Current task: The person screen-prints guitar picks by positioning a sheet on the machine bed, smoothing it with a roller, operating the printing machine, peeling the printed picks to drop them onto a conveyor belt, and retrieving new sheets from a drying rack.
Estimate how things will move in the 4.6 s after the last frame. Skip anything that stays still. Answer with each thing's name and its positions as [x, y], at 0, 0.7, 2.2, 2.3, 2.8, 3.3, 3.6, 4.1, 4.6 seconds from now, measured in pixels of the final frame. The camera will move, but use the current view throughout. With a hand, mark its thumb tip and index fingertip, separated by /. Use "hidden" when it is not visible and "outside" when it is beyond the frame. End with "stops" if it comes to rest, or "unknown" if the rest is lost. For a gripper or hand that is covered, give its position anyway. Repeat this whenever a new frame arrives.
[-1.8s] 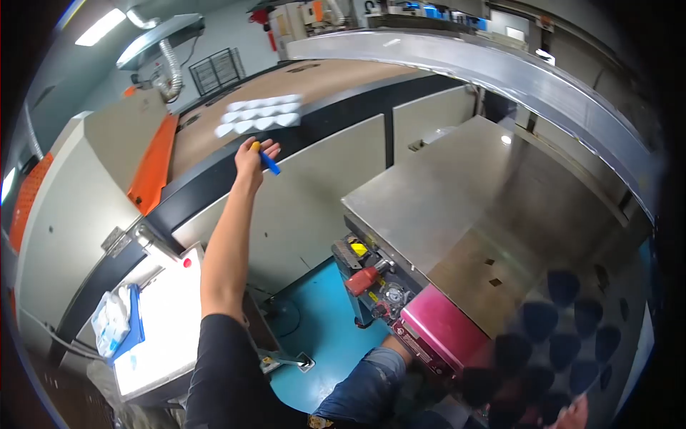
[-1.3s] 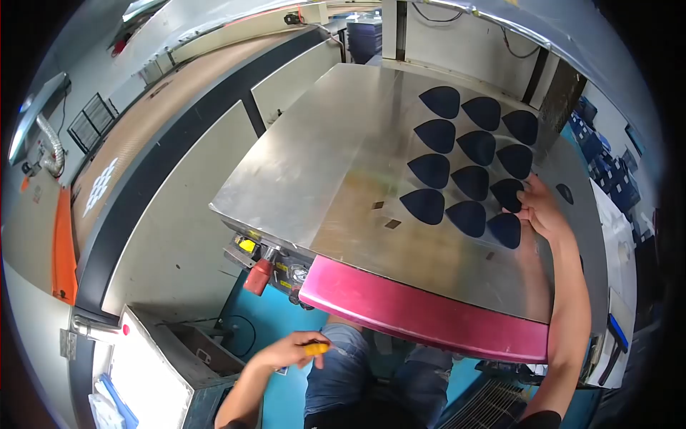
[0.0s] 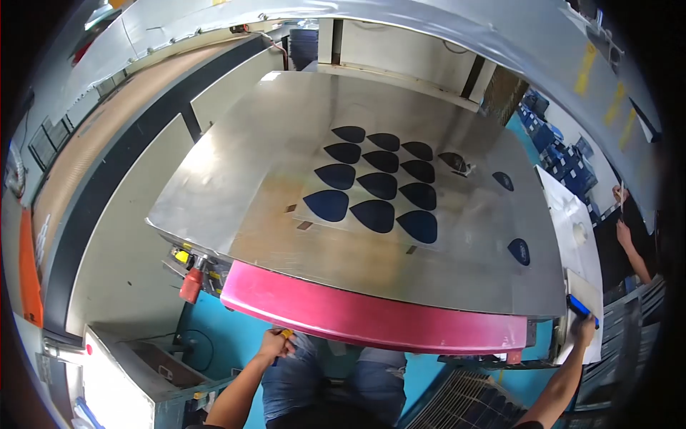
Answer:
blue roller with black handle: [582, 311] [463, 191] [580, 314] [582, 315] stops
small blue and yellow hand tool: [284, 339] [288, 335] hidden hidden [361, 372] [487, 416] [524, 410] [404, 396] [481, 400]
left hand: [289, 330]/[293, 337] [291, 331]/[295, 338] [318, 343]/[319, 345] [326, 349]/[326, 349] [364, 371]/[363, 375] [488, 413]/[514, 388] [526, 412]/[530, 405] [401, 399]/[409, 397] [494, 409]/[487, 409]
right hand: [590, 312]/[590, 312] [464, 165]/[465, 156] [587, 316]/[587, 321] [591, 316]/[593, 319] outside outside outside outside outside

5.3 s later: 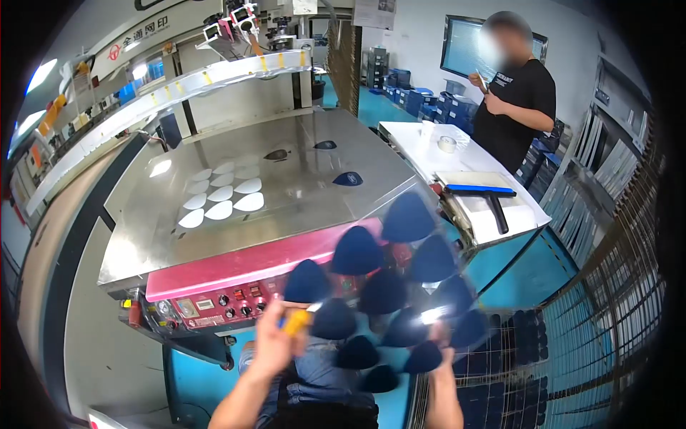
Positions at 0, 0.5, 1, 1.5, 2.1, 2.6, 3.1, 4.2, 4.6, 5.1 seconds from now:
blue roller with black handle: [482, 192] [482, 192] [482, 192] [482, 192] [482, 192] [482, 192] [482, 192] [410, 173] [265, 178] [221, 204]
small blue and yellow hand tool: [296, 321] [192, 322] [164, 226] [178, 208] [59, 298] [158, 342] [228, 360] [233, 353] stops
clear sheet of pick shapes: [222, 189] [222, 189] [222, 189] [210, 187] [38, 268] [45, 261] [45, 261] hidden hidden hidden
clear sheet of pick shapes: [384, 295] [268, 329] [269, 266] [291, 267] [232, 226] [220, 175] [209, 179] [214, 190] stops
left hand: [303, 315]/[306, 310] [198, 312]/[199, 310] [165, 218]/[168, 218] [180, 187]/[185, 189] [50, 289]/[50, 287] [162, 336]/[168, 334] [227, 356]/[234, 353] [236, 341]/[242, 343] [230, 340]/[237, 342] [227, 342]/[235, 342]
right hand: [430, 326]/[414, 327] [347, 348]/[337, 342] [331, 288]/[326, 280] [347, 295]/[347, 279] [302, 225]/[302, 218] [263, 176]/[258, 167] [254, 181]/[250, 171] [409, 155]/[414, 165] [249, 158]/[257, 159] [217, 176]/[228, 179]

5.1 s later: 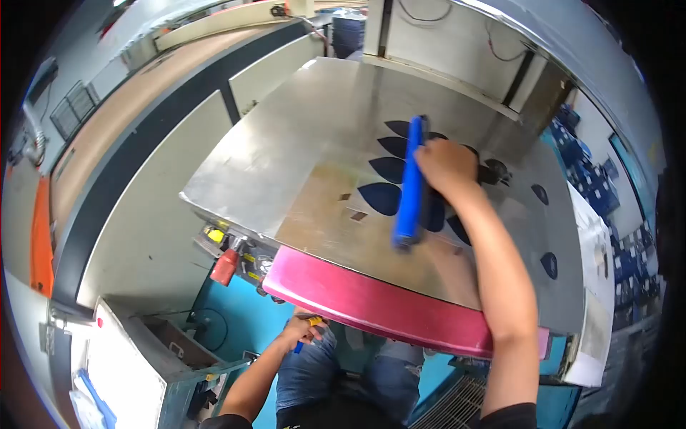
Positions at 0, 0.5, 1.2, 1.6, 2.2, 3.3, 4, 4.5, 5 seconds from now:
blue roller with black handle: [412, 182] [588, 314] [595, 322] stops
small blue and yellow hand tool: [308, 330] [311, 331] [382, 353] [386, 370] [423, 413] [290, 292] [350, 152] [102, 188] [246, 337]
clear sheet of pick shapes: [429, 180] [429, 180] [429, 180] [429, 180] [429, 180] [429, 180] [424, 163] [99, 143] [71, 181]
clear sheet of pick shapes: hidden hidden hidden outside hidden [438, 346] [472, 307] [456, 258] [438, 157]
left hand: [311, 321]/[319, 324] [319, 322]/[325, 325] [387, 353]/[387, 359] [391, 369]/[391, 373] [429, 417]/[426, 410] [310, 253]/[321, 269] [372, 125]/[373, 130] [94, 175]/[97, 168] [256, 334]/[265, 326]
right hand: [437, 153]/[443, 163] [598, 313]/[592, 321] [516, 414]/[521, 415] outside outside [480, 394]/[487, 360] [512, 352]/[519, 322] [513, 323]/[512, 298] [488, 192]/[482, 168]

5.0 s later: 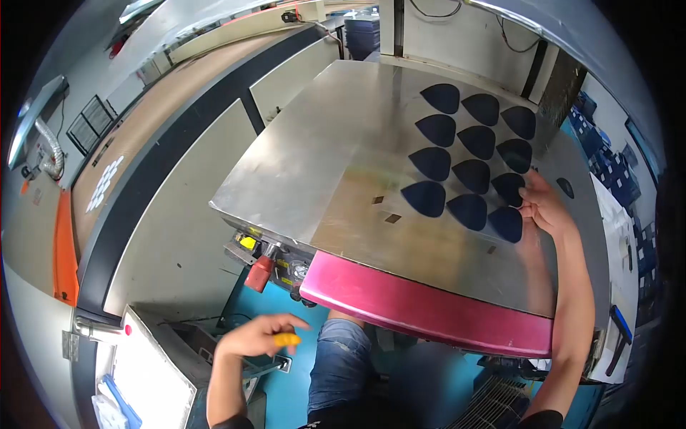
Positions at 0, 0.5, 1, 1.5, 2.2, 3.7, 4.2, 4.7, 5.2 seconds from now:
blue roller with black handle: [622, 326] [622, 326] [622, 326] [622, 326] [625, 326] [479, 193] [616, 312] [620, 322] [622, 321]
small blue and yellow hand tool: [285, 340] [342, 337] [340, 339] [338, 337] [338, 339] [337, 342] [345, 339] [393, 346] [405, 360]
clear sheet of pick shapes: [474, 159] [469, 156] [469, 156] [470, 156] [461, 180] [461, 180] [461, 180] hidden hidden
left hand: [296, 337]/[305, 330] [354, 326]/[357, 330] [357, 320]/[361, 321] [353, 318]/[357, 319] [353, 318]/[358, 321] [353, 314]/[357, 319] [361, 314]/[363, 321] [399, 348]/[401, 346] [411, 359]/[411, 362]
right hand: [524, 193]/[517, 169] [520, 193]/[514, 170] [519, 189]/[512, 168] [521, 191]/[513, 169] [616, 285]/[621, 279] [489, 162]/[493, 166] [629, 310]/[621, 317] [626, 328]/[626, 329] outside

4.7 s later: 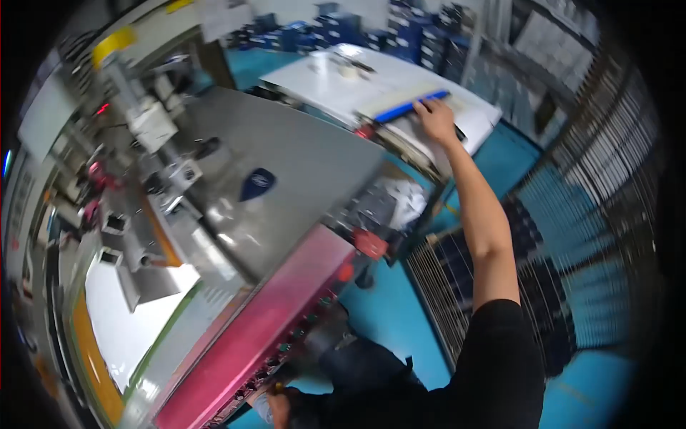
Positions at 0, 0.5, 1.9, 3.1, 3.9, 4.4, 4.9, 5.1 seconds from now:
small blue and yellow hand tool: [279, 388] [295, 386] [349, 389] [107, 334] outside outside [265, 417] [264, 417]
clear sheet of pick shapes: hidden [503, 322] [378, 386] [288, 351] [147, 261] [126, 269] [135, 280] [135, 280]
left hand: [283, 384]/[284, 380] [297, 380]/[302, 380] [352, 391]/[351, 370] [90, 315]/[95, 310] outside [247, 424]/[251, 418] [252, 401]/[259, 397] [252, 402]/[258, 399]
right hand: [418, 105]/[424, 102] [482, 304]/[480, 309] [407, 345]/[418, 307] [336, 349]/[324, 329] [179, 247]/[167, 240] [143, 253]/[132, 245] [184, 228]/[177, 201] [360, 108]/[361, 97]

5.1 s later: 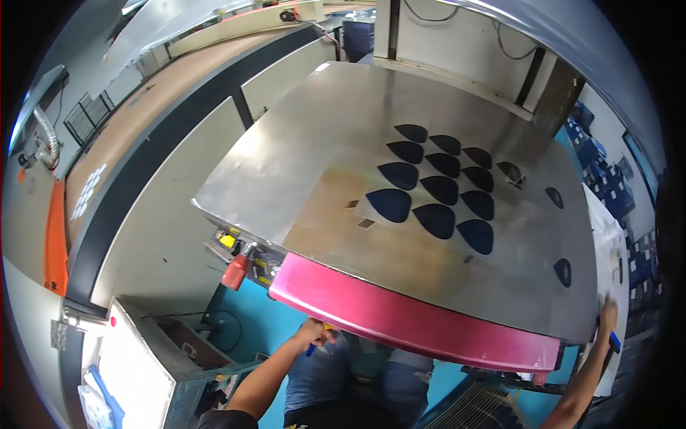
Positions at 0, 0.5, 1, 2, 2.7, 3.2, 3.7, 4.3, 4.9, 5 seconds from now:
blue roller with black handle: [613, 339] [604, 304] [475, 187] [601, 352] [611, 362] stops
small blue and yellow hand tool: [317, 340] [320, 347] [317, 345] [331, 328] [401, 382] [405, 392] outside [417, 406] [323, 187] [340, 172]
clear sheet of pick shapes: hidden hidden hidden hidden hidden outside outside outside [449, 350] [452, 346]
left hand: [330, 324]/[336, 328] [334, 324]/[339, 332] [330, 321]/[334, 327] [336, 324]/[341, 329] [406, 381]/[404, 383] [421, 384]/[417, 389] outside [427, 411]/[434, 399] [337, 183]/[337, 186] [354, 169]/[351, 167]
right hand: [602, 300]/[607, 294] [616, 295]/[611, 295] [475, 157]/[482, 161] [611, 355]/[605, 360] outside outside outside outside [483, 406]/[496, 369] [487, 402]/[497, 366]

